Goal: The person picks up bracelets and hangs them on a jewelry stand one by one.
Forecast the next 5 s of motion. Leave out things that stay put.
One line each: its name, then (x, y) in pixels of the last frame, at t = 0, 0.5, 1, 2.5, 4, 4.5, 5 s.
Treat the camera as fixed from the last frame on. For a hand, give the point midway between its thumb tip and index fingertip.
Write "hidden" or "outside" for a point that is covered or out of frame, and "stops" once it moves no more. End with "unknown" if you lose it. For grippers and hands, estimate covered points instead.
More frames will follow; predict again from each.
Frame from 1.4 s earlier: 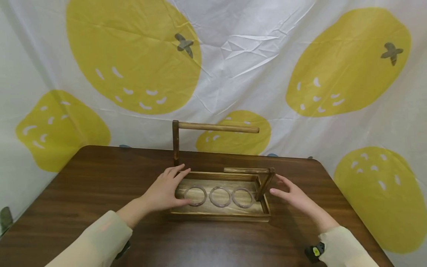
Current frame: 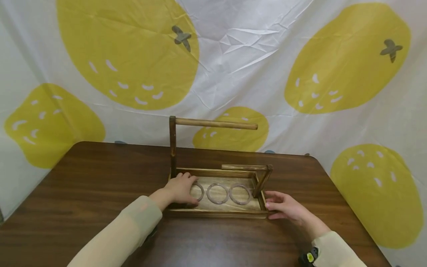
translucent pale purple bangle: (193, 193) (194, 193) (196, 191) (199, 175) (210, 169) (212, 167) (217, 167)
left hand: (202, 187) (203, 188) (204, 188) (207, 172) (216, 165) (219, 164) (223, 164)

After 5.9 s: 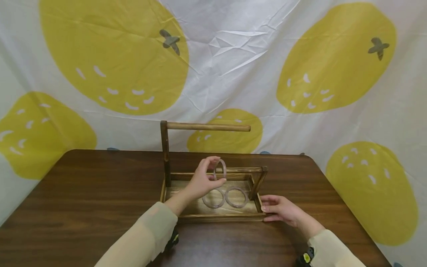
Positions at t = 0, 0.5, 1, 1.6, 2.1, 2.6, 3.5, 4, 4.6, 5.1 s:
translucent pale purple bangle: (220, 171) (225, 170) (228, 170) (231, 169) (235, 170) (241, 172) (247, 173) stops
left hand: (225, 167) (230, 167) (232, 167) (233, 166) (237, 167) (242, 167) (247, 168) (235, 168) (228, 169) (224, 183)

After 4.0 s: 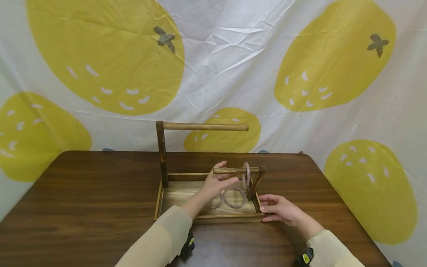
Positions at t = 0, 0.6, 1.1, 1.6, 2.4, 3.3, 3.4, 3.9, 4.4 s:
translucent pale purple bangle: (211, 198) (211, 198) (211, 198) (211, 198) (211, 198) (209, 194) (209, 194) (210, 188) (208, 183)
left hand: (233, 168) (226, 169) (222, 183) (224, 191) (222, 194) (219, 187) (219, 186) (218, 184) (216, 180)

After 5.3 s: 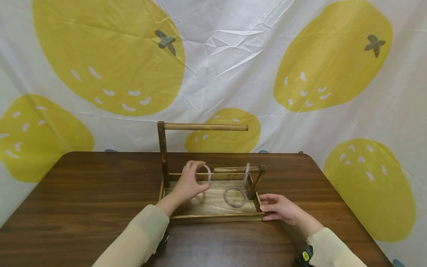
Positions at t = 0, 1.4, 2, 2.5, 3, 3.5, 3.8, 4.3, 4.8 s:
translucent pale purple bangle: (203, 175) (201, 171) (204, 170) (207, 170) (211, 169) (215, 168) (218, 168) (223, 169) (227, 169)
left hand: (211, 171) (208, 165) (209, 166) (212, 165) (215, 165) (219, 164) (222, 164) (226, 164) (230, 164)

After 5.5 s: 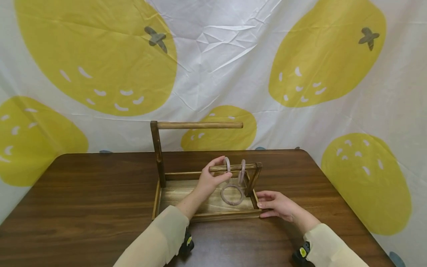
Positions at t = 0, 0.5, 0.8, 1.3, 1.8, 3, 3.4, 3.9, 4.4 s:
left hand: (230, 163) (233, 165) (235, 166) (228, 164) (216, 164) (217, 176) (222, 183) (230, 186) (236, 188)

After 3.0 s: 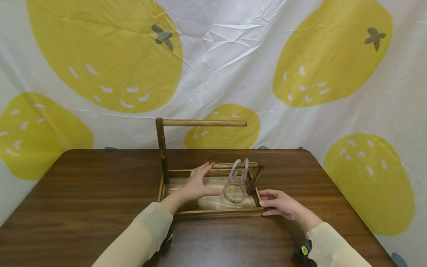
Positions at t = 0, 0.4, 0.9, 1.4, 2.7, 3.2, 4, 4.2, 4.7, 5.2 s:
translucent pale purple bangle: (234, 193) (234, 193) (234, 193) (234, 193) (233, 193) (230, 191) (221, 188) (219, 187) (213, 182) (209, 178)
left hand: (220, 174) (225, 181) (232, 184) (239, 186) (241, 188) (236, 188) (229, 184) (226, 182) (220, 177) (217, 174)

